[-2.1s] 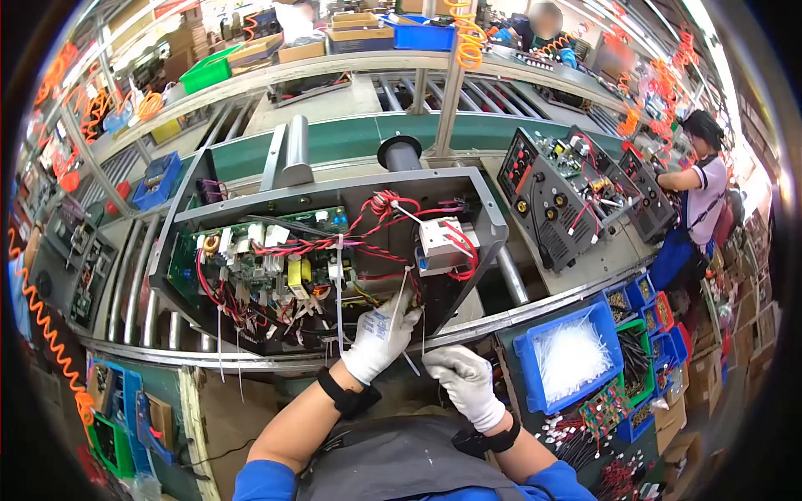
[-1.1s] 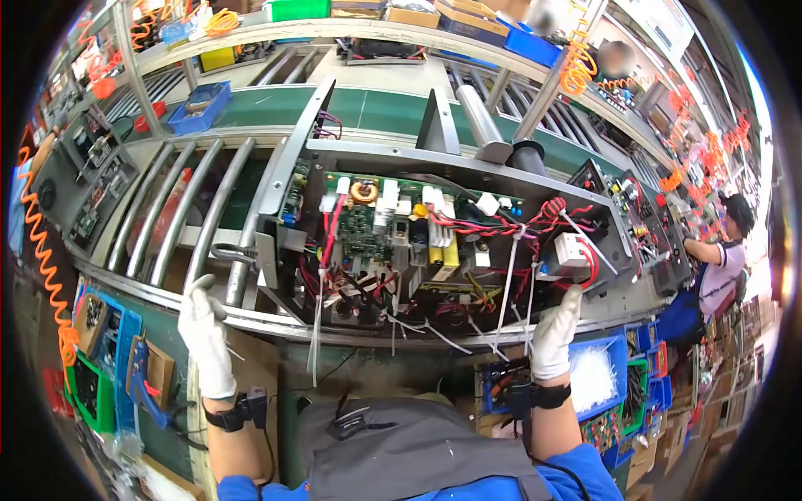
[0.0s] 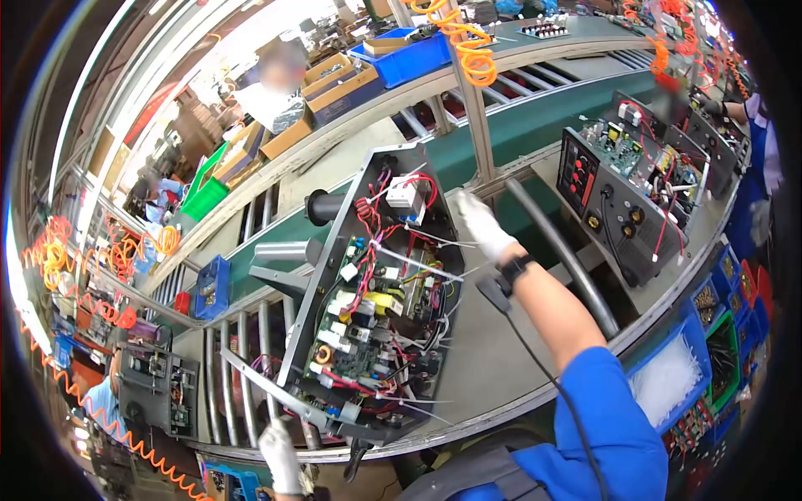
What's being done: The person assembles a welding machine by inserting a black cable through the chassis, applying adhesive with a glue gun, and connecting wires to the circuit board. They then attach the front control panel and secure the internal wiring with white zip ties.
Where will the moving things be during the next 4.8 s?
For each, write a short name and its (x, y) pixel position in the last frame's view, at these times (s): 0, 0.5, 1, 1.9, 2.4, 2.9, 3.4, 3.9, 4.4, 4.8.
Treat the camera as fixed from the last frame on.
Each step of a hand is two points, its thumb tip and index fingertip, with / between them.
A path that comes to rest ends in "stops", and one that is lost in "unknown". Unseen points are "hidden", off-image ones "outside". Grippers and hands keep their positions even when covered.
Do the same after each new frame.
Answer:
grey welding machine chassis: (370, 301) (361, 313) (355, 359) (420, 322) (415, 333) (419, 328) stops
white zip tie: hidden hidden hidden hidden hidden hidden (478, 476) (499, 415) (508, 401) (515, 389)
left hand: (278, 422)/(292, 425) (293, 377)/(307, 393) (352, 455)/(369, 462) (339, 333)/(334, 321) (329, 369)/(327, 370) (448, 464)/(452, 449) (459, 487)/(464, 483) (468, 443)/(480, 421) (505, 383)/(516, 363) (506, 383)/(509, 373)
right hand: (461, 203)/(456, 198) (346, 481)/(367, 448) outside/(470, 455) (448, 443)/(518, 394) (463, 469)/(539, 398) (472, 478)/(489, 460) (477, 487)/(477, 480) (502, 446)/(530, 406) (520, 382)/(517, 364) (543, 374)/(529, 353)

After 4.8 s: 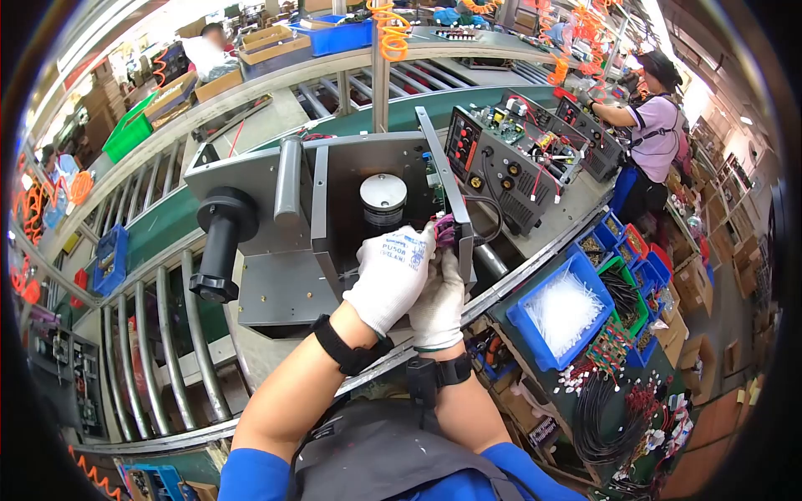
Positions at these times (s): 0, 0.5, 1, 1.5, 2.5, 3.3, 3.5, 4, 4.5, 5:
white zip tie: (428, 274) (433, 258) (436, 261) (435, 262) (428, 256) (451, 276) stops
white zip tie: hidden hidden hidden hidden hidden (327, 377) (329, 376) (349, 355) (320, 342) (306, 326)
black cable: (348, 327) (348, 327) (348, 327) (348, 327) (348, 327) (348, 327) (348, 327) (352, 341) (356, 355) (361, 353)
left hand: (420, 251)/(421, 243) (411, 272)/(420, 255) (418, 274)/(424, 263) (424, 277)/(419, 269) (419, 273)/(417, 267) (314, 382)/(312, 372) (331, 380)/(326, 377) (299, 328)/(309, 327) (317, 348)/(322, 357) (283, 314)/(278, 305)
right hand: (450, 249)/(434, 234) (438, 269)/(434, 258) (440, 280)/(436, 266) (443, 283)/(436, 267) (436, 317)/(428, 304) (340, 374)/(337, 368) (345, 378)/(339, 369) (354, 359)/(350, 361) (321, 332)/(318, 332) (308, 329)/(306, 329)

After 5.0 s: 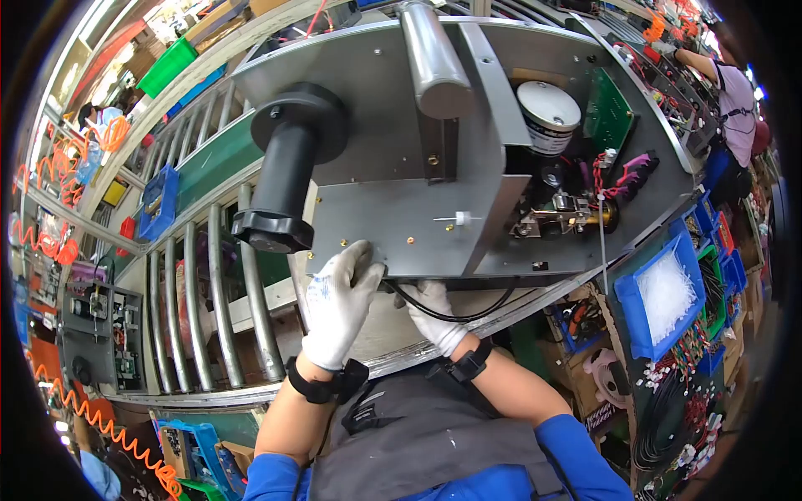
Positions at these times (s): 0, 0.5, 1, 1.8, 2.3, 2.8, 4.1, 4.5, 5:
white zip tie: (397, 281) (381, 256) (381, 254) (377, 242) (378, 248) (378, 248) (384, 260) stops
black cable: (457, 317) (462, 313) (452, 297) (463, 306) (461, 305) (460, 303) (459, 310) (467, 306) (474, 307)
left hand: (370, 266)/(364, 252) (372, 256)/(376, 250) (377, 253)/(381, 241) (378, 264)/(383, 252) (370, 285)/(391, 264) (372, 280)/(397, 263) (387, 283)/(382, 296) (388, 285)/(391, 286) (395, 287)/(397, 285)
right hand: (397, 283)/(393, 283) (401, 287)/(382, 291) (389, 275)/(374, 277) (395, 275)/(381, 272) (392, 270)/(383, 267) (393, 271)/(387, 271) (388, 295)/(380, 281) (390, 295)/(381, 288) (400, 293)/(399, 300)

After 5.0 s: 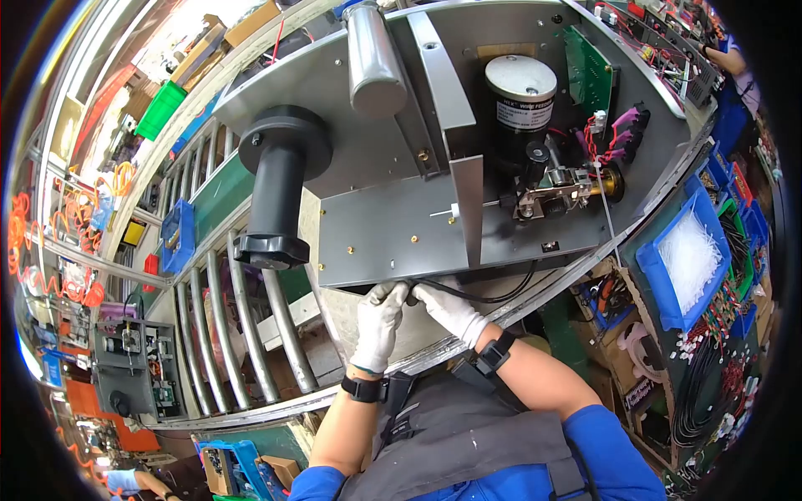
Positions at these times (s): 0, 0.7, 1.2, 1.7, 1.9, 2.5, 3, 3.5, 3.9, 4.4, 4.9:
white zip tie: hidden hidden hidden hidden hidden hidden (749, 217) (546, 321) (519, 303) (500, 282) (498, 282)
black cable: (489, 298) (474, 292) (450, 276) hidden hidden hidden hidden (437, 285) (451, 282) (472, 273) (465, 274)
left hand: (406, 288)/(408, 285) (395, 278)/(390, 284) (393, 279)/(394, 284) (392, 281)/(398, 291) (409, 295)/(425, 301) (427, 320)/(444, 315) (493, 326)/(493, 317) (527, 347)/(525, 336) (484, 295)/(481, 294) (488, 280)/(494, 276) (492, 278)/(505, 277)
right hand: (414, 293)/(415, 300) (409, 291)/(412, 297) (510, 259)/(504, 257) (535, 268)/(537, 265) (533, 288)/(515, 287) (690, 237)/(686, 238) (733, 224)/(725, 218) (572, 301)/(563, 297) (519, 299)/(512, 291) (509, 277)/(505, 281) (504, 275)/(502, 281)

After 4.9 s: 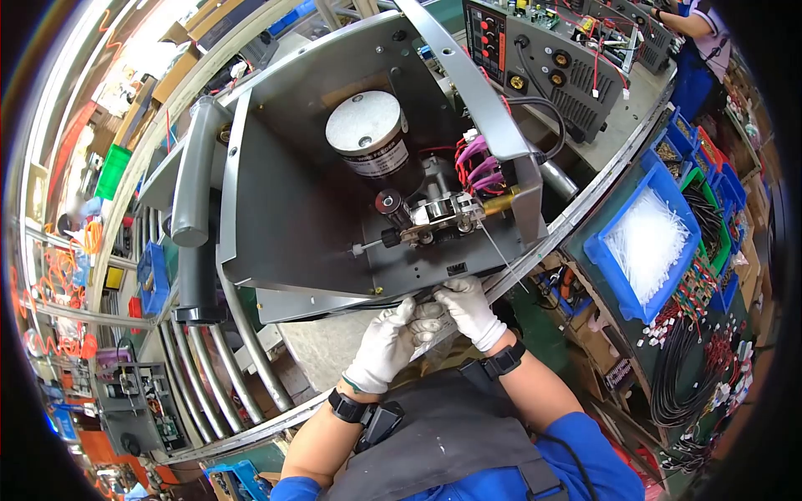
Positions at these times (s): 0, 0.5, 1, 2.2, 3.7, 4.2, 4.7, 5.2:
white zip tie: (420, 302) hidden hidden (415, 298) (432, 304) (432, 309) (435, 300) (436, 310)
left hand: (404, 304)/(421, 299) (405, 304)/(423, 297) (411, 296)/(399, 277) (411, 286)/(406, 268) (426, 298)/(426, 301) stops
right hand: (431, 291)/(429, 297) (432, 293)/(432, 300) (426, 290)/(423, 283) (421, 302)/(412, 296) (443, 303)/(446, 286) (440, 308)/(436, 298) (439, 304)/(434, 298) (441, 318)/(446, 319)

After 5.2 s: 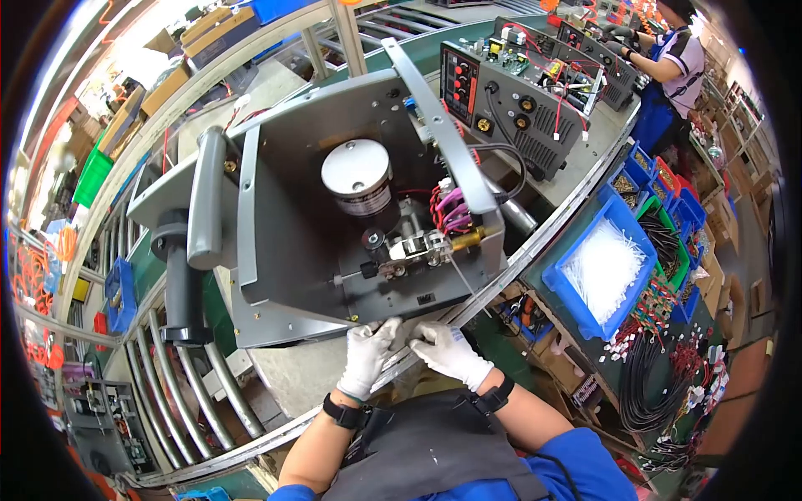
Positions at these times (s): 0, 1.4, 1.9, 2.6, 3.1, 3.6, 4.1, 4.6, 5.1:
grey welding machine chassis: (307, 219) (307, 219) (299, 238) (285, 265) (206, 263) (166, 343) (178, 338) (199, 287) (219, 304)
white zip tie: (406, 336) (384, 335) hidden hidden hidden hidden hidden hidden hidden
left hand: (397, 322)/(400, 328) (372, 345)/(377, 342) (229, 332)/(225, 334) (202, 380)/(185, 361) (179, 404)/(129, 378) (172, 464)/(143, 451) (277, 436)/(203, 460) (212, 422)/(156, 435) outside
right hand: (411, 344)/(415, 345) (487, 323)/(485, 301) (439, 333)/(440, 323) (443, 280)/(420, 250) (396, 293)/(367, 282) (324, 370)/(317, 360) (130, 195)/(124, 190) (240, 122)/(237, 103) (259, 214)/(259, 191)

